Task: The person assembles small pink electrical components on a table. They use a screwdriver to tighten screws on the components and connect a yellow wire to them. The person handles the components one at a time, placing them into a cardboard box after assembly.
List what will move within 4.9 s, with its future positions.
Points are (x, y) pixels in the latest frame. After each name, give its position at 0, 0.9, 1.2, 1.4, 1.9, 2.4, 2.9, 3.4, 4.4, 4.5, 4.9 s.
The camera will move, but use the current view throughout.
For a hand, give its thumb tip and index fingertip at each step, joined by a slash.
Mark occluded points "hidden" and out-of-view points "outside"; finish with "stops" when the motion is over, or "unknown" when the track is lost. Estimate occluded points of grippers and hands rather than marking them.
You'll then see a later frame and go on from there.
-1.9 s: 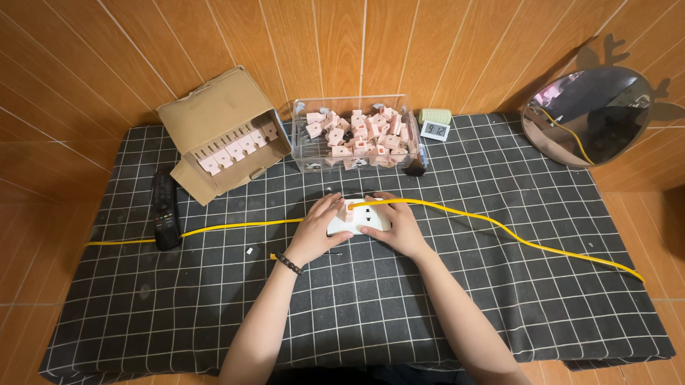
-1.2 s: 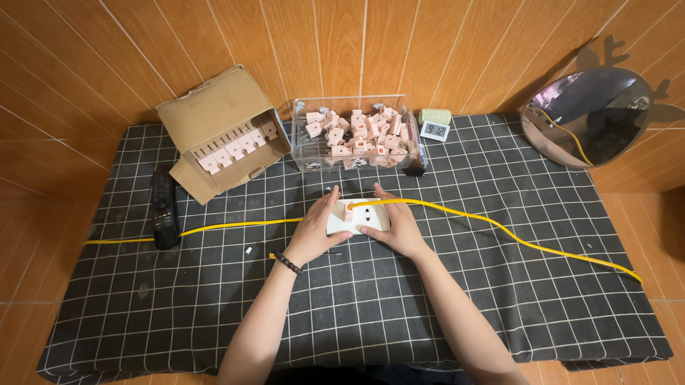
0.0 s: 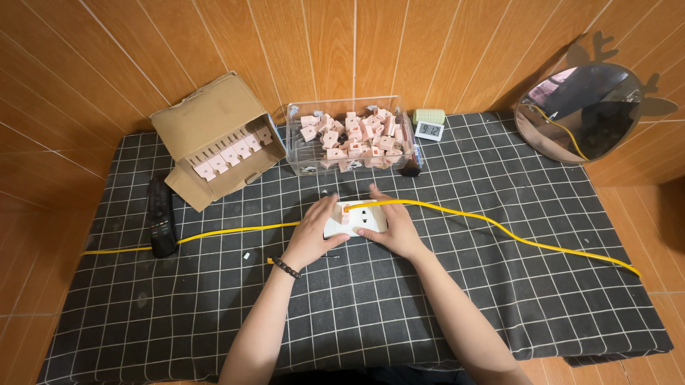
pink plug casing: (345, 214) (345, 214) (345, 214) (345, 214) (345, 214) (345, 214) (345, 214) (345, 214) (367, 197) (366, 205) (366, 210)
yellow cable with plug prongs: (496, 224) (496, 224) (496, 224) (496, 224) (496, 224) (496, 224) (496, 224) (496, 224) (503, 196) (500, 202) (499, 209)
right hand: (355, 231)/(368, 190) (357, 232)/(374, 185) (356, 234)/(363, 197) (356, 232)/(374, 186) (355, 232)/(371, 186) (355, 232)/(372, 185) (357, 232)/(378, 181) (354, 232)/(364, 191) (359, 203)/(359, 196) (361, 211)/(362, 203) (361, 217)/(363, 209)

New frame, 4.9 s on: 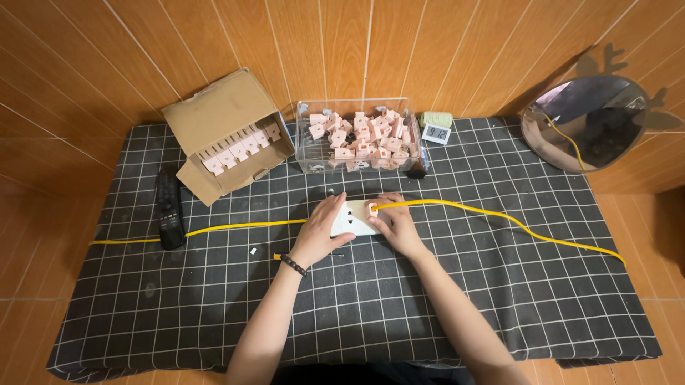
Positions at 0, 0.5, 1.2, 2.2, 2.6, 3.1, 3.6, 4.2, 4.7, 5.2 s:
right hand: (367, 218)/(370, 209) (366, 225)/(370, 202) (361, 236)/(371, 193) (361, 233)/(380, 184) (359, 234)/(371, 189) (361, 234)/(370, 196) (361, 235)/(370, 195) (358, 234)/(374, 186) (358, 234)/(371, 188) (361, 233)/(368, 195)

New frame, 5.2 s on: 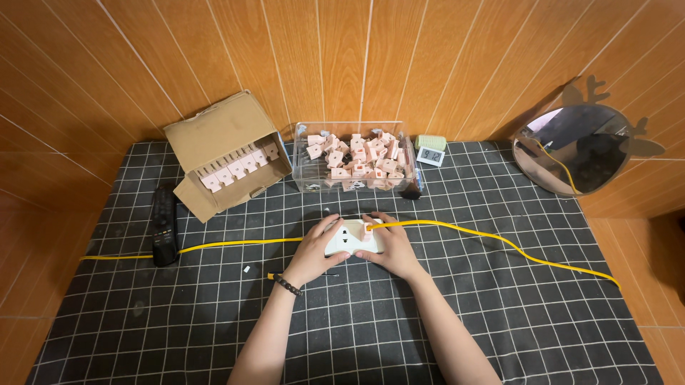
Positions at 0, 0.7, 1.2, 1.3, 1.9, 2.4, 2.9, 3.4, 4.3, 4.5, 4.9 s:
right hand: (354, 254)/(362, 216) (354, 254)/(371, 206) (354, 255)/(372, 206) (355, 255)/(364, 216) (355, 254)/(363, 217) (354, 255)/(364, 216) (353, 254)/(363, 215) (352, 253)/(369, 205) (354, 254)/(362, 215) (354, 251)/(370, 206) (353, 254)/(364, 210)

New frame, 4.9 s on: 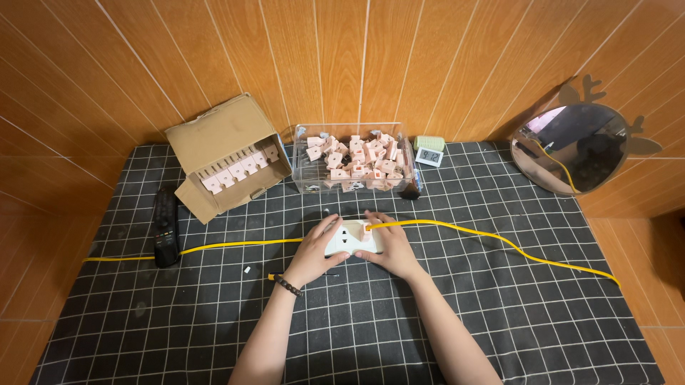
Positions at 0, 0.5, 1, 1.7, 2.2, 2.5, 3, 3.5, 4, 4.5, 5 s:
white power socket: (354, 237) (354, 237) (353, 238) (337, 207) stops
pink plug casing: (366, 231) (366, 231) (366, 231) (392, 238) (377, 263) (360, 263) (365, 260) (390, 247) (406, 239) stops
yellow cable with plug prongs: (497, 236) (497, 236) (497, 236) (512, 261) (501, 288) (492, 295) (493, 294) (493, 291) (494, 293) (492, 290) (490, 289)
yellow-handled screwdriver: (272, 277) (272, 277) (272, 277) (272, 277) (272, 277) (272, 277) (272, 277) (304, 265) (363, 241) stops
left hand: (349, 254)/(342, 218) (350, 253)/(338, 211) (349, 255)/(342, 220) (328, 226)/(325, 202) (368, 272)/(373, 254) (349, 256)/(356, 252) (346, 259)/(344, 240) (297, 268)/(303, 261) (360, 246)/(364, 236) (361, 251)/(365, 245) (361, 249)/(365, 244)
right hand: (352, 253)/(363, 210) (352, 253)/(367, 207) (352, 253)/(360, 216) (378, 244)/(378, 235) (371, 282)/(351, 289) (390, 262)/(388, 275) (364, 239)/(355, 263) (399, 226)/(380, 245) (417, 222)/(398, 233) (418, 220)/(397, 229) (414, 220)/(395, 228)

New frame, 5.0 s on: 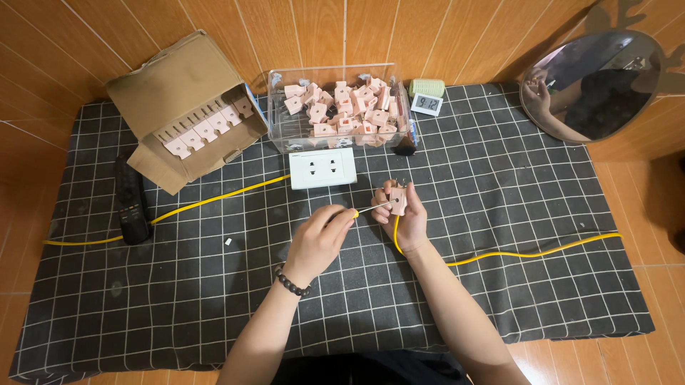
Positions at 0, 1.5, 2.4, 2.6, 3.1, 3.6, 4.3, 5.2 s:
yellow-handled screwdriver: (354, 214) (341, 239) (330, 245) (335, 242) (333, 242) (335, 237) (328, 237) (326, 239)
left hand: (350, 219)/(355, 213) (343, 218)/(341, 203) (337, 212)/(343, 209) (344, 214)/(345, 208) (339, 217)/(347, 203) (336, 205)/(342, 206) (342, 211)/(345, 203) (336, 203)/(342, 214)
right hand: (410, 181)/(388, 190) (390, 191)/(382, 198) (392, 190)/(383, 197) stops

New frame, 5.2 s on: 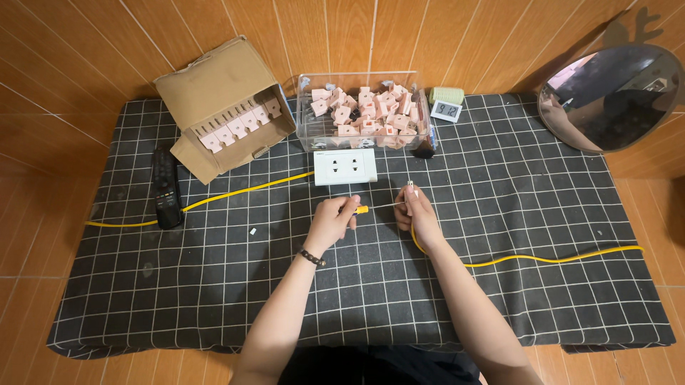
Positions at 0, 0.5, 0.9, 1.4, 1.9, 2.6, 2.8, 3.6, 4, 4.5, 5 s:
pink plug casing: (410, 197) (400, 195) (395, 196) (401, 185) (427, 189) stops
pink plug casing half: hidden (410, 195) (410, 195) (411, 190) (434, 185) (448, 184) stops
yellow-handled screwdriver: (363, 210) (345, 202) (340, 198) (342, 198) (343, 199) (342, 199) (343, 199) (344, 199) (348, 200) (356, 202) (358, 202)
left hand: (357, 199)/(362, 210) (339, 192)/(342, 204) (334, 189)/(337, 202) (336, 189)/(340, 198) (338, 191)/(340, 201) (337, 190)/(340, 198) (337, 190)/(340, 198) (338, 192)/(340, 199) (341, 192)/(345, 200) (356, 201)/(357, 195) (359, 205)/(359, 199)
right hand: (410, 185)/(401, 195) (394, 203)/(396, 188) (401, 192)/(398, 183) (403, 193)/(403, 177) (427, 184)/(433, 172) (445, 181)/(450, 175) (450, 180)/(465, 170) (395, 206)/(396, 195) (400, 197)/(390, 193) (413, 191)/(403, 188) (412, 192)/(402, 189)

